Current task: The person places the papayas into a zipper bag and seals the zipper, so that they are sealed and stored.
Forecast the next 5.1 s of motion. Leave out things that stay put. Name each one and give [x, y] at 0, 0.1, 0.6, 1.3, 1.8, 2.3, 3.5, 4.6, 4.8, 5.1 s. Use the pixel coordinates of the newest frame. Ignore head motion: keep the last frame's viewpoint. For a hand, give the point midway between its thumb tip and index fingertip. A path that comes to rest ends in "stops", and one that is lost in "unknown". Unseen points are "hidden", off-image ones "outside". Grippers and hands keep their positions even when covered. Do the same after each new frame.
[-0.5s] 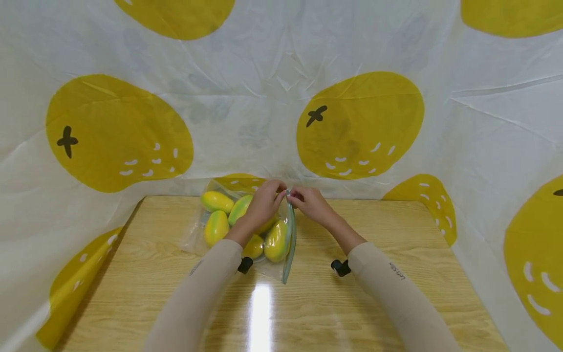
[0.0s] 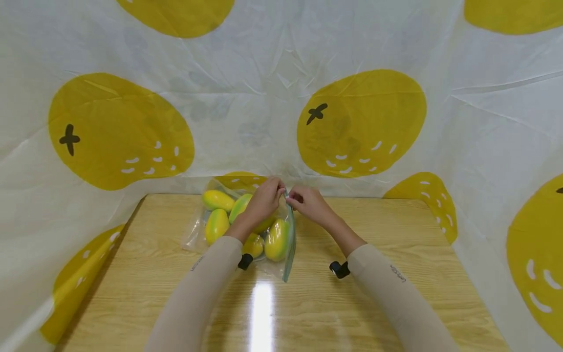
clear zipper bag of papayas: [247, 227] [247, 227] [248, 226] [250, 224] [253, 224] [254, 226] [256, 230] [260, 228] [265, 228] [275, 228]
left hand: [289, 189] [289, 189] [289, 186] [286, 178] [288, 177] [284, 176] [284, 190] [222, 211] [227, 212] [237, 213]
right hand: [292, 202] [292, 204] [296, 213] [299, 230] [306, 248] [316, 267] [305, 218] [309, 218] [315, 217] [327, 218]

